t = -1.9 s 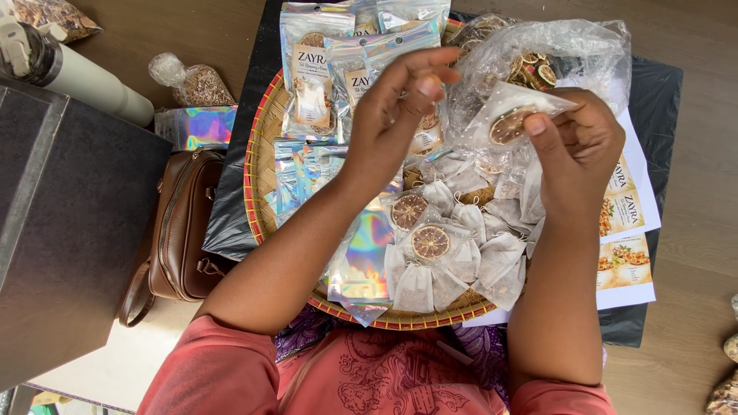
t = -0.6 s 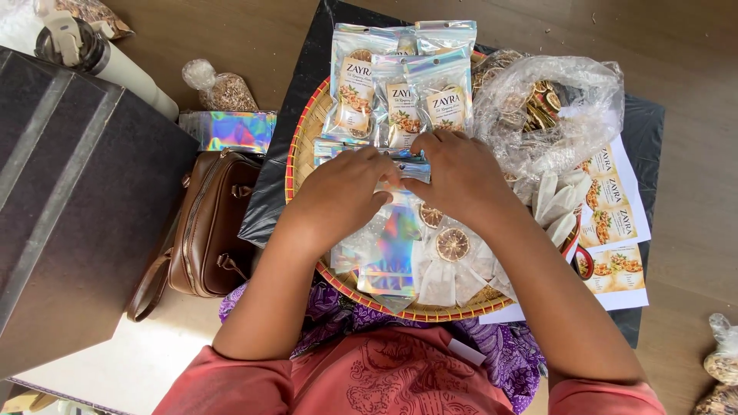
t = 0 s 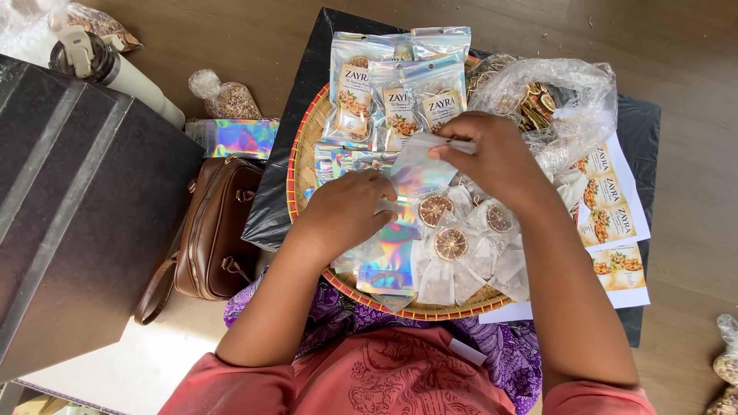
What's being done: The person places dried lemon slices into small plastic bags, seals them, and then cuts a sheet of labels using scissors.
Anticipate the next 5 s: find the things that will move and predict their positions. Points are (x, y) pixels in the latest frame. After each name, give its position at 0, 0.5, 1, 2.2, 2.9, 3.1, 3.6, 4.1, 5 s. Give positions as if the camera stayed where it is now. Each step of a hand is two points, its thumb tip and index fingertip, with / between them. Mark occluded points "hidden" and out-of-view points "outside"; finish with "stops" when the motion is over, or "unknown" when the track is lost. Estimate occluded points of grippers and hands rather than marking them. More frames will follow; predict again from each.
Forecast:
holographic zip pouch: (422, 168) (508, 98) (496, 117) (498, 106) (474, 85) (481, 80) (509, 62) (550, 61) (529, 65)
left hand: (387, 213)/(389, 199) (458, 103)/(444, 55) (507, 99)/(488, 108) (516, 99)/(505, 64) (527, 135)/(521, 130) (521, 137)/(513, 133) (509, 134)/(500, 134) (507, 125)/(490, 133) (519, 126)/(495, 145)
right hand: (444, 152)/(439, 143) (551, 101)/(573, 74) (520, 122)/(549, 96) (527, 140)/(540, 137) (521, 152)/(533, 139) (516, 147)/(527, 152) (496, 141)/(517, 135) (515, 131)/(517, 143) (544, 119)/(539, 128)

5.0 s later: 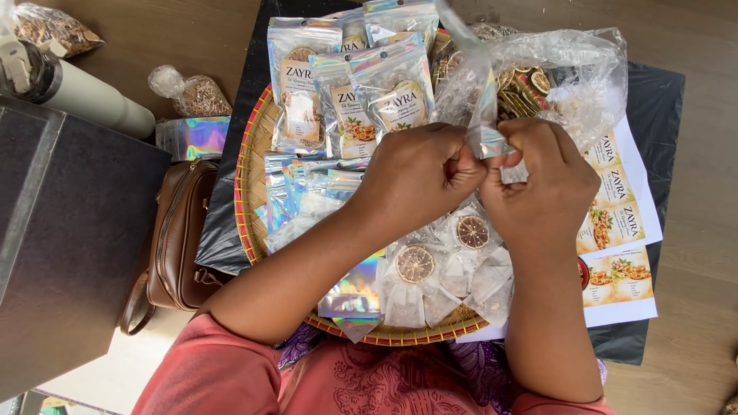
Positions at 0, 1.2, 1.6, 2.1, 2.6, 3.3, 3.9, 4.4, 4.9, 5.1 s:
holographic zip pouch: (479, 71) (419, 110) (411, 103) (415, 100) (354, 83) (361, 83) (368, 87) (386, 87) (386, 83) (379, 81)
small bagged dried lemon slice: (415, 264) (415, 264) (415, 264) (415, 264) (415, 264) (409, 243) (464, 162) (453, 171) (455, 159) (450, 154)
left hand: (467, 152)/(439, 177) (395, 87)/(437, 63) (387, 87)/(451, 76) (460, 143)/(469, 71) (359, 62)/(383, 52) (376, 74)/(396, 40) (373, 72)/(388, 34) (422, 107)/(441, 62) (423, 102)/(440, 57) (410, 93)/(424, 54)
right hand: (502, 134)/(499, 144) (464, 174)/(476, 125) (452, 168)/(485, 122) (452, 160)/(516, 83) (434, 254)/(426, 210) (428, 254)/(441, 235) (489, 156)/(505, 135) (468, 156)/(472, 141) (483, 152)/(531, 121) (484, 161)/(498, 126)

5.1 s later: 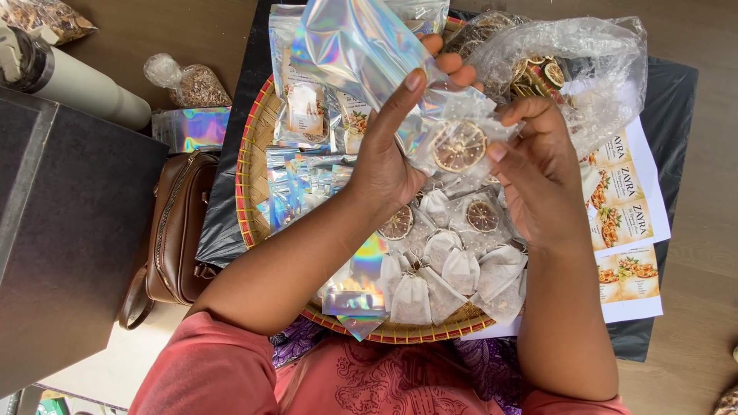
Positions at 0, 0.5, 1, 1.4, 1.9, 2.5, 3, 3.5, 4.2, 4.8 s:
holographic zip pouch: (386, 69) (381, 73) (383, 74) (382, 71) (441, 100) (422, 90) (411, 88) (430, 95) (425, 98) (360, 69)
small bagged dried lemon slice: (459, 146) (452, 137) (453, 137) (441, 133) (438, 118) (413, 70) (399, 72) (418, 55) (403, 49) (299, 32)
left hand: (419, 82)/(433, 42) (410, 78)/(425, 39) (409, 80)/(428, 45) (404, 74)/(427, 36) (477, 126)/(500, 83) (419, 106)/(454, 76) (374, 53)/(444, 40) (449, 96)/(489, 86) (402, 73)/(482, 80) (314, 33)/(376, 25)
right hand: (493, 154)/(509, 118) (463, 168)/(498, 121) (466, 171)/(506, 128) (471, 162)/(494, 108) (460, 150)/(529, 82) (477, 137)/(519, 110) (448, 164)/(425, 115) (468, 111)/(527, 73) (458, 115)/(519, 72) (408, 215)/(413, 176)

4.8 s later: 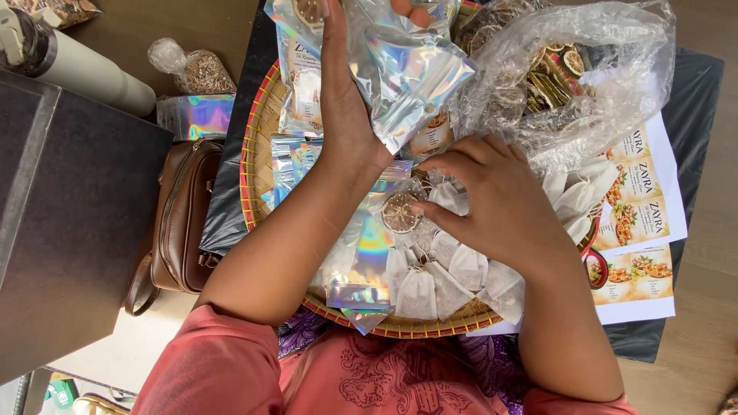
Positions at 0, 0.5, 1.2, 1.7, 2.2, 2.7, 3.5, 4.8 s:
holographic zip pouch: (375, 52) (383, 61) (373, 53) (391, 55) (385, 52) (399, 59) (405, 60) (406, 53)
small bagged dried lemon slice: (311, 9) (322, 15) (320, 7) (334, 9) (328, 9) (351, 17) (361, 17) (353, 9)
small bagged dried lemon slice: (401, 212) (398, 221) (475, 153) (480, 141) (485, 140) (464, 155) (468, 154) (468, 123)
left hand: (326, 11)/(394, 3) (340, 15)/(409, 19) (322, 24)/(400, 20) (352, 36)/(422, 28) (350, 39)/(418, 35) (376, 56)/(437, 48) (385, 54)/(452, 35) (398, 44)/(447, 12)
right hand: (419, 208)/(426, 168) (416, 234)/(417, 198) (486, 155)/(498, 128) (485, 143)/(498, 120) (493, 139)/(504, 114) (469, 158)/(475, 125) (476, 156)/(490, 132) (504, 131)/(519, 103)

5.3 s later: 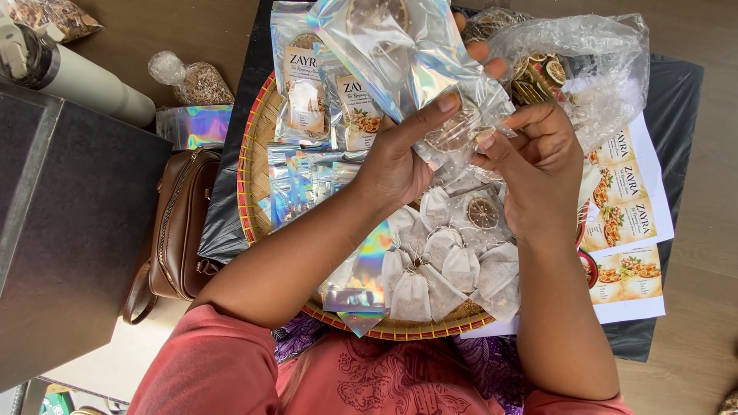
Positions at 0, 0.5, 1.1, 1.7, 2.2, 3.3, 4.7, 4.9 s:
holographic zip pouch: (409, 71) (454, 93) (473, 98) (452, 94) (464, 101) (386, 89) stops
small bagged dried lemon slice: (482, 212) (482, 212) (482, 212) (482, 212) (482, 212) (482, 212) (491, 152) (487, 152)
small bagged dried lemon slice: (377, 20) (427, 27) (461, 45) (423, 44) (434, 56) (338, 46) stops
small bagged dried lemon slice: (453, 124) (454, 99) (468, 98) (442, 89) (451, 100) (375, 83) stops
left hand: (455, 107)/(451, 26) (472, 125)/(508, 105) (484, 144)/(500, 143) (445, 99)/(467, 99) (462, 112)/(480, 109) (368, 58)/(401, 59) (355, 49)/(383, 29) (355, 49)/(384, 24)
right hand: (488, 138)/(510, 125) (482, 134)/(526, 88) (473, 124)/(535, 81) (493, 130)/(512, 88) (501, 141)/(523, 124) (490, 225)/(481, 190) (494, 161)/(535, 112) (489, 161)/(528, 116)

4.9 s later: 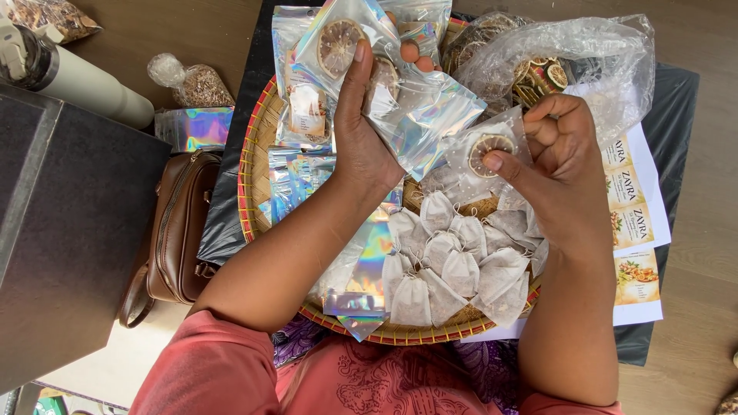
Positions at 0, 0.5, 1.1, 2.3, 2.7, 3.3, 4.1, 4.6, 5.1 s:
holographic zip pouch: (390, 88) (387, 86) (408, 93) (412, 89) (408, 84) (381, 68) (386, 74) (396, 76) (412, 83)
small bagged dried lemon slice: (491, 154) (460, 167) (480, 162) (472, 148) (475, 133) (517, 121) (466, 144) stops
small bagged dried lemon slice: (340, 48) (334, 50) (356, 54) (359, 54) (349, 51) (337, 18) (327, 32) (342, 30) (370, 43)
small bagged dried lemon slice: (381, 82) (376, 87) (398, 94) (400, 86) (395, 77) (375, 58) (371, 68) (385, 75) (409, 88)
left hand: (361, 51)/(390, 26) (352, 56)/(406, 53) (379, 64)/(436, 52) (378, 59)/(441, 33) (367, 54)/(429, 21) (361, 32)/(387, 13) (344, 42)/(409, 22) (360, 50)/(409, 28) (389, 58)/(444, 45)
right hand: (492, 164)/(532, 119) (471, 171)/(475, 136) (491, 150)/(526, 128) (505, 151)/(505, 111) (495, 157)/(516, 98) (527, 148)/(556, 101) (480, 171)/(498, 114) (483, 171)/(491, 127) (483, 166)/(487, 130)

